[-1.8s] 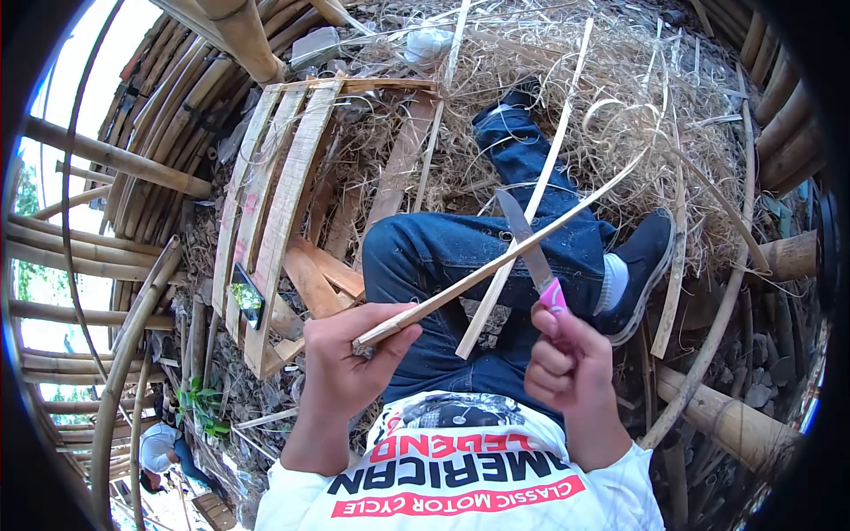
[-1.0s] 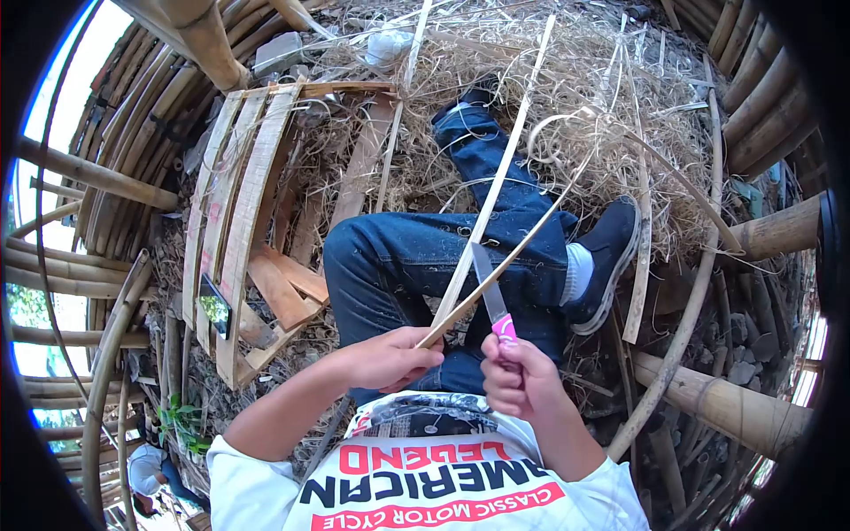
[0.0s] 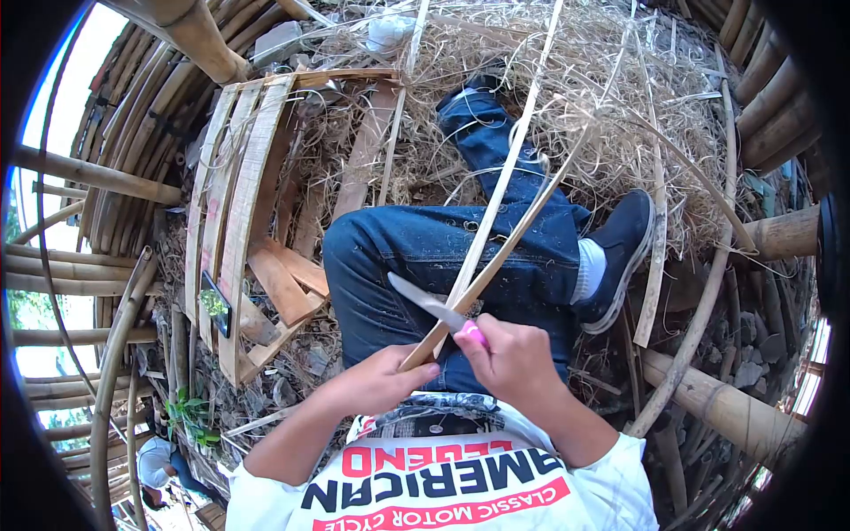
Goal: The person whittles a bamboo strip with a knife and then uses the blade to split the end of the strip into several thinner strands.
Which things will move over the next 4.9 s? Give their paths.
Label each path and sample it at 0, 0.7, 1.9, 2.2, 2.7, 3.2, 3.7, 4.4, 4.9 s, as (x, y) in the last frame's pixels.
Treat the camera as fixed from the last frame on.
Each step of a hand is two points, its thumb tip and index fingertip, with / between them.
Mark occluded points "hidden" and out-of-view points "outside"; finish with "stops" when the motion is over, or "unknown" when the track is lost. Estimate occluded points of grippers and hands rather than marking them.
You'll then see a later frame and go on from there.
knife with pink handle: (444, 313) (470, 314) (464, 330) (466, 323) (490, 287) (537, 241) (538, 243) (516, 276) (460, 336)
long bamboo strip with curled shavings: (521, 228) (530, 242) (530, 251) (531, 246) (529, 237) (534, 241) (524, 243) (524, 254) (517, 255)
left hand: (442, 362)/(429, 377) (420, 380)/(425, 374) (419, 391)/(425, 385) (414, 390)/(418, 380) (410, 395)/(414, 386) (409, 384)/(408, 376) (407, 384)/(399, 379) stops
right hand: (461, 332)/(482, 336) (482, 337)/(508, 345) (492, 340)/(513, 343) (487, 342)/(510, 346) (511, 303)/(526, 316) (548, 255)/(560, 277) (535, 267)/(549, 286) (526, 292)/(542, 307) (474, 352)/(493, 362)

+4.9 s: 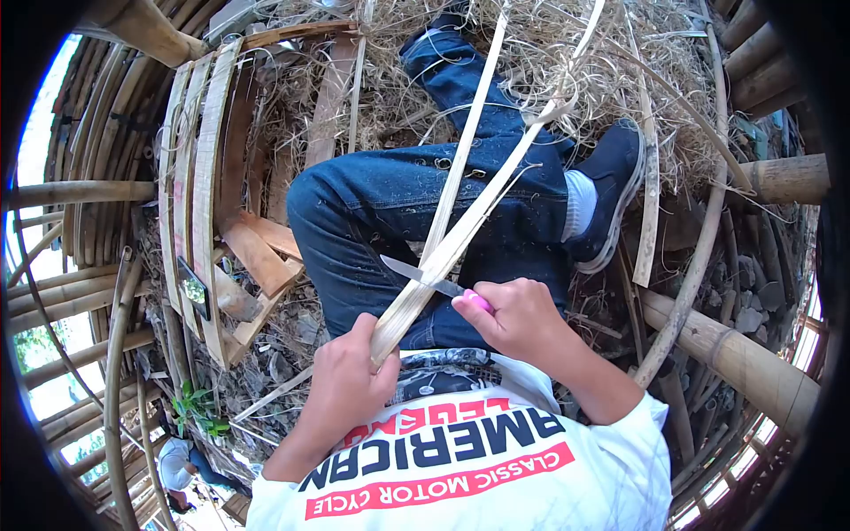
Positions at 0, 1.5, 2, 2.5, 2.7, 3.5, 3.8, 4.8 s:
knife with pink handle: (440, 284) (445, 247) (446, 234) (448, 228) (414, 274) (412, 281) (420, 272) (488, 200)
long bamboo strip with curled shavings: (495, 189) (489, 186) (481, 190) (480, 192) (481, 194) (472, 195) (471, 204) (482, 199)
left hand: (393, 347)/(376, 339) (401, 345)/(391, 344) (392, 346)/(381, 345) (393, 346)/(383, 343) (388, 339)/(384, 337) (384, 319)/(369, 313) (377, 320)/(362, 309) (374, 332)/(366, 313)
right hand: (456, 301)/(480, 311) (453, 268)/(479, 281) (456, 252)/(482, 272) (460, 245)/(484, 267) (433, 287)/(462, 297) (420, 299)/(456, 305) (433, 288)/(470, 291) (490, 218)/(508, 241)

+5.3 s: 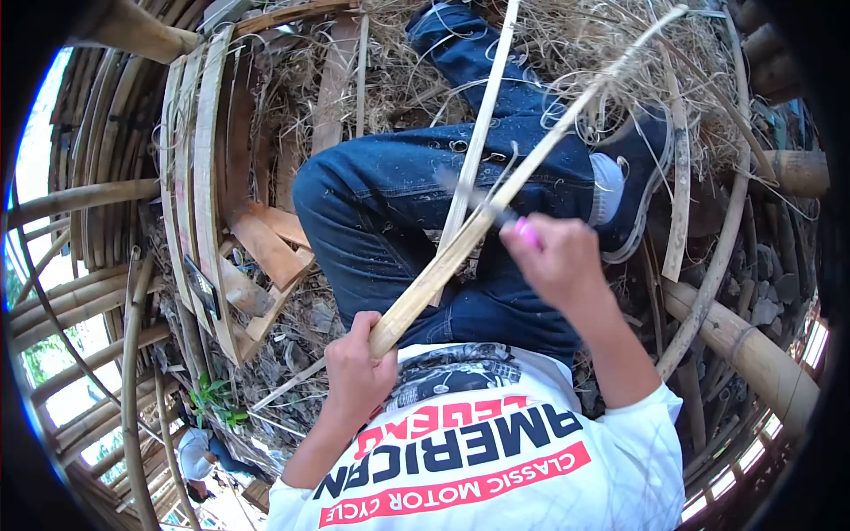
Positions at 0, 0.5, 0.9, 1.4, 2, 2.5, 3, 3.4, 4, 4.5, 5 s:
knife with pink handle: (491, 208) (513, 191) (536, 152) (542, 157) (547, 163) (551, 153) (518, 176) (548, 163) (549, 156) (495, 205) (540, 185)
long bamboo strip with curled shavings: (515, 179) (520, 178) (517, 164) (516, 164) (533, 145) (531, 139) (535, 146) (540, 142) (520, 139) stops
left hand: (382, 338)/(381, 321) (387, 347)/(383, 331) (394, 346)/(391, 337) (410, 347)/(403, 342) (422, 328)/(421, 334) stops
right hand: (502, 227)/(530, 244) (523, 203)/(551, 223) (544, 172)/(559, 198) (551, 173)/(566, 197) (562, 189)/(560, 184) (577, 165)/(572, 168) (547, 176)/(537, 191) (579, 170)/(575, 181) (581, 163)/(567, 176) (527, 203)/(527, 211) (543, 195)/(549, 195)

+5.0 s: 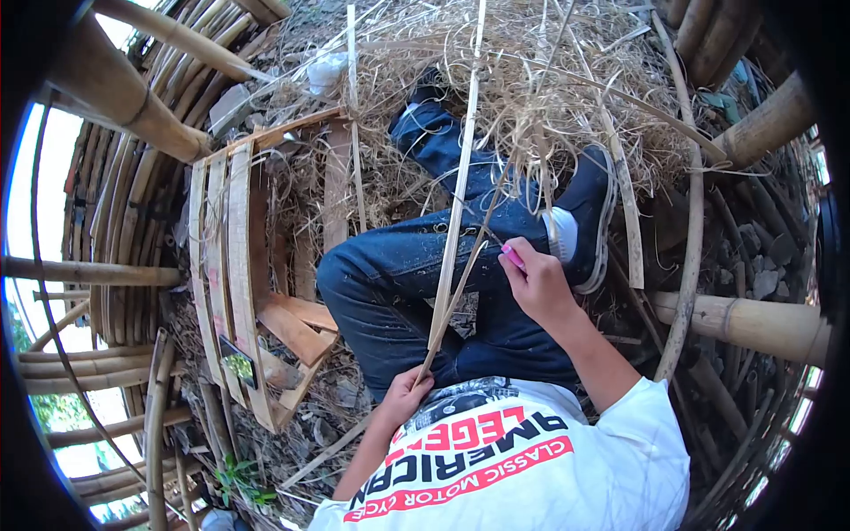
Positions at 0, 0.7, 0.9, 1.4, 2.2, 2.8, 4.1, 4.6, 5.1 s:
knife with pink handle: (499, 244) (442, 305) (463, 272) (462, 279) (427, 282) (428, 264) (323, 281) (328, 274) (324, 287)
long bamboo strip with curled shavings: (490, 212) (491, 229) (490, 232) (481, 234) (447, 237) (360, 218) (318, 239) (312, 232) (316, 238)
left hand: (432, 377)/(433, 379) (434, 377)/(432, 381) (433, 377)/(431, 382) (439, 382)/(430, 382) (434, 397)/(427, 384) (403, 398)/(393, 384) (391, 378)/(380, 371) (396, 373)/(377, 370) (399, 369)/(380, 366)
right hand: (503, 251)/(509, 250) (456, 316)/(477, 310) (472, 284)/(497, 288) (471, 293)/(497, 296) (436, 298)/(465, 297) (419, 293)/(428, 295) (326, 282)/(360, 271) (332, 276)/(361, 261) (328, 293)/(358, 275)

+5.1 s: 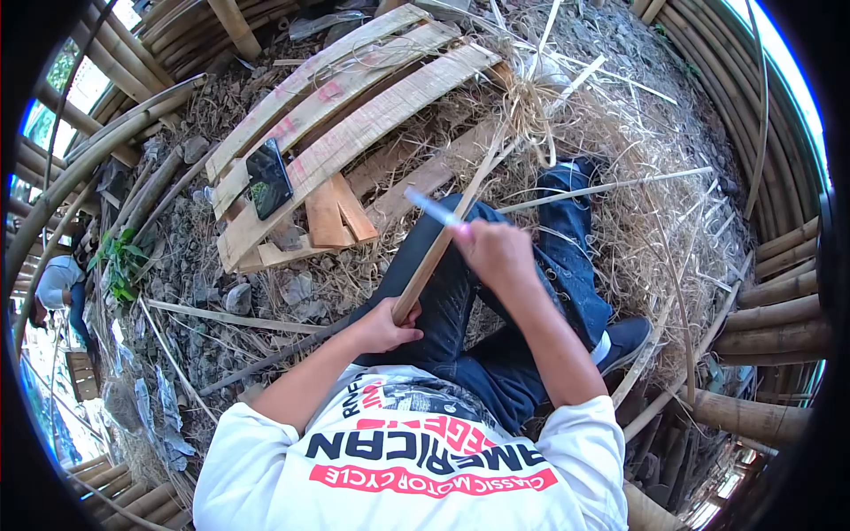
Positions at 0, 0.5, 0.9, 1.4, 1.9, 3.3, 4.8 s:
knife with pink handle: (446, 218) (461, 190) (431, 239) (448, 221) (475, 188) (452, 226) (627, 383)
long bamboo strip with curled shavings: (477, 179) (470, 187) (470, 194) (474, 191) (486, 180) (482, 190) (659, 294)
left hand: (425, 334)/(410, 317) (423, 333)/(408, 315) (426, 331)/(412, 316) (429, 330)/(415, 315) (432, 332)/(417, 318) (431, 329)/(417, 316) (533, 435)/(533, 384)
right hand: (450, 227)/(478, 240) (464, 198)/(491, 211) (439, 248)/(470, 253) (455, 227)/(484, 240) (483, 199)/(506, 214) (459, 236)/(485, 242) (613, 391)/(609, 397)

